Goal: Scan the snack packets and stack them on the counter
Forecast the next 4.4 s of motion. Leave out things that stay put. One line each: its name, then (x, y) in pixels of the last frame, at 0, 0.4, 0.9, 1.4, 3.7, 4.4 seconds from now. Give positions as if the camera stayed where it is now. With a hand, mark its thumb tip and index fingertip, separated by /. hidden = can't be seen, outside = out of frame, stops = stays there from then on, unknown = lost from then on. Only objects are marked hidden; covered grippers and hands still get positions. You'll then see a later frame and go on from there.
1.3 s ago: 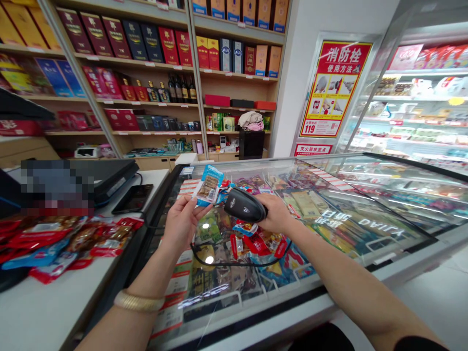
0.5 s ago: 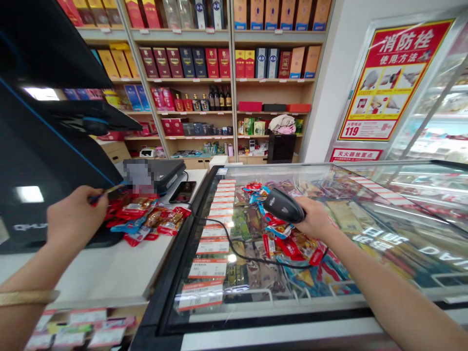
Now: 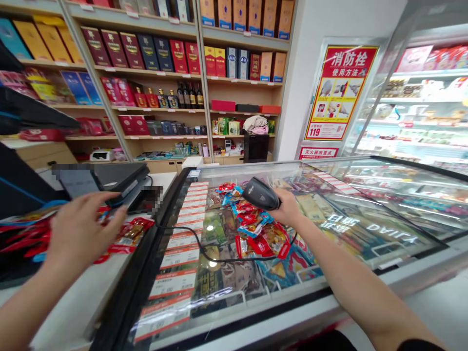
black barcode scanner: (261, 194) (260, 193) (259, 194) (250, 214) (239, 232) (249, 215)
blue snack packet: (251, 226) (251, 226) (223, 218) (182, 207) (208, 234) (176, 228)
left hand: (124, 209)/(120, 198) (242, 234)/(245, 225) (214, 206)/(212, 207) (200, 215)/(193, 210) (205, 212)/(209, 213) unknown
right hand: (263, 205)/(262, 198) (264, 204)/(263, 196) (263, 206)/(261, 197) (256, 224)/(250, 215) (253, 236)/(243, 227) (256, 222)/(251, 215)

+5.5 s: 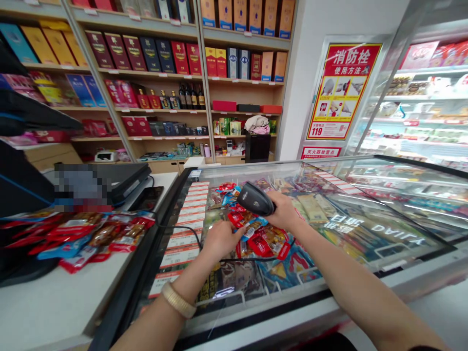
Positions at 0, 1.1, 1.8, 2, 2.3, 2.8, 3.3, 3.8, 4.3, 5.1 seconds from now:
black barcode scanner: (256, 199) (250, 206) (243, 213) (243, 213) (245, 212) (248, 212) (248, 210) (257, 196) (254, 197) (250, 204)
blue snack packet: (252, 229) (204, 192) (210, 194) (211, 194) (208, 195) (123, 202) (124, 216) (116, 213) stops
red snack packet: hidden hidden hidden hidden hidden hidden hidden (241, 246) (232, 242) (200, 204)
left hand: (244, 228)/(235, 241) (197, 198)/(188, 205) (201, 200)/(193, 207) (201, 201)/(193, 207) (200, 200)/(191, 207) (114, 203)/(105, 210) (119, 218)/(109, 219) (203, 218)/(200, 214) (235, 236)/(229, 243) (189, 206)/(184, 207)
right hand: (259, 210)/(258, 203) (253, 217)/(251, 208) (252, 224)/(246, 214) (252, 223)/(246, 214) (252, 224)/(247, 214) (253, 222)/(248, 212) (254, 221)/(250, 212) (259, 210)/(256, 201) (259, 210)/(258, 203) (252, 217)/(252, 206)

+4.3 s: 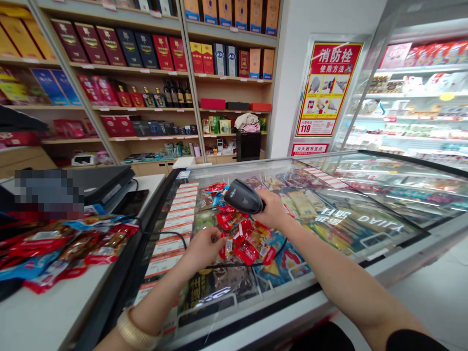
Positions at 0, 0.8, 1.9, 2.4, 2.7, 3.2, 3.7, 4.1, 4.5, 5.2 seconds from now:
black barcode scanner: (244, 197) (240, 205) (231, 221) (236, 215) (236, 214) (238, 206) (238, 204) (237, 208) (233, 224) (228, 227)
red snack packet: (222, 245) (187, 208) (194, 215) (146, 203) (94, 211) hidden hidden hidden hidden hidden
red snack packet: (246, 251) (246, 251) (246, 251) (246, 251) (246, 251) (246, 251) (231, 252) (183, 217) (166, 219) (183, 222)
left hand: (225, 239)/(220, 245) (175, 210)/(170, 211) (191, 210)/(187, 218) (139, 203)/(130, 208) (93, 209)/(92, 211) (145, 215)/(148, 209) (227, 240)/(223, 247) (185, 222)/(182, 220) (193, 226)/(181, 226) (204, 228)/(193, 228)
right hand: (249, 210)/(248, 203) (243, 218)/(242, 207) (242, 231)/(234, 221) (243, 225)/(238, 216) (242, 224)/(238, 213) (241, 219)/(241, 209) (244, 218)/(242, 206) (243, 219)/(240, 210) (237, 235)/(235, 226) (231, 241)/(232, 233)

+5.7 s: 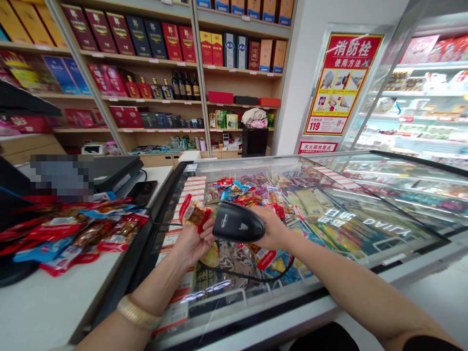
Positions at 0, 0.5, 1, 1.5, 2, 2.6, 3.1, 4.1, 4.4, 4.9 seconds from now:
black barcode scanner: (238, 221) (248, 207) (249, 205) (251, 198) (247, 202) (249, 203) (243, 211) (245, 210) (247, 208) (249, 201)
red snack packet: (195, 214) (146, 188) (87, 198) (101, 200) hidden hidden hidden hidden hidden hidden
red snack packet: (262, 254) (262, 254) (262, 254) (262, 254) (262, 254) (224, 242) (191, 205) (175, 199) (74, 200) (88, 202)
left hand: (213, 220)/(203, 220) (122, 199)/(127, 192) (75, 199)/(66, 198) (193, 204)/(193, 201) (250, 245)/(236, 236) (222, 236)/(219, 233) (191, 202)/(185, 199) (169, 199)/(163, 197) (71, 200)/(78, 197) (85, 210)/(92, 195)
right hand: (243, 237)/(243, 228) (250, 221)/(249, 211) (250, 219)/(251, 209) (251, 212)/(254, 204) (254, 215)/(251, 205) (252, 216)/(251, 206) (249, 222)/(246, 213) (250, 222)/(246, 213) (252, 219)/(248, 211) (253, 215)/(251, 206)

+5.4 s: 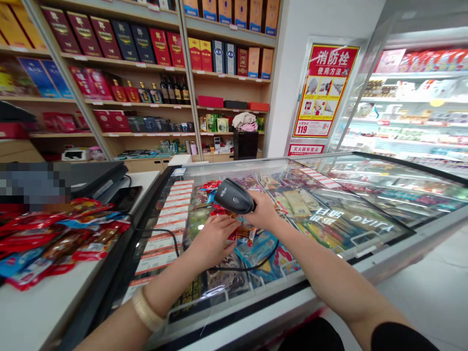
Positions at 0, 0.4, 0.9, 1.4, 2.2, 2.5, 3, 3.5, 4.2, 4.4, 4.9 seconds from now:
black barcode scanner: (234, 197) (233, 198) (226, 216) (223, 224) (228, 216) (229, 215) (233, 208) (250, 181) (255, 174) (252, 178) (244, 186)
red snack packet: (240, 232) (230, 238) (180, 220) (179, 223) (77, 203) outside (5, 207) hidden hidden hidden hidden
bunch of red snack packets: hidden hidden hidden hidden hidden hidden hidden (228, 208) (210, 215) (206, 217) (182, 233)
red snack packet: hidden hidden hidden hidden hidden hidden hidden hidden hidden (245, 212) (220, 221)
left hand: (235, 242)/(242, 227) (222, 247)/(231, 238) (173, 228)/(179, 212) (173, 228)/(178, 216) (88, 212)/(72, 200) (4, 209)/outside (5, 210)/outside (162, 199)/(162, 185) unknown
right hand: (238, 211)/(238, 203) (236, 213)/(236, 203) (235, 228)/(232, 219) (234, 234)/(229, 227) (235, 227)/(230, 217) (234, 224)/(230, 215) (235, 221)/(233, 210) (250, 196)/(252, 192) (259, 189)/(259, 185) (254, 192)/(255, 188) (247, 200)/(247, 194)

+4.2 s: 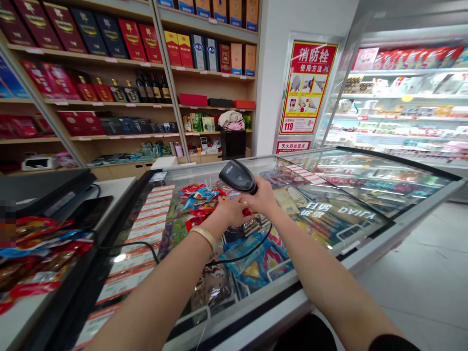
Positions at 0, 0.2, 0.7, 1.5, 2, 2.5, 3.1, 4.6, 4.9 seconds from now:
black barcode scanner: (238, 176) (234, 181) (227, 190) (214, 212) (210, 224) (216, 210) (222, 206) (218, 207) (218, 207)
bunch of red snack packets: (191, 224) (187, 226) (154, 249) (151, 255) stops
red snack packet: hidden (229, 218) (199, 231) (146, 218) (147, 222) (144, 221) outside outside outside
red snack packet: hidden hidden hidden hidden hidden hidden hidden (154, 240) (133, 233)
right hand: (242, 192)/(242, 188) (238, 195)/(239, 191) (230, 205)/(230, 198) (219, 226)/(217, 214) (220, 232)/(213, 222) (220, 224)/(218, 212) (222, 219)/(222, 208) (219, 222)/(222, 212) (218, 222)/(220, 212)

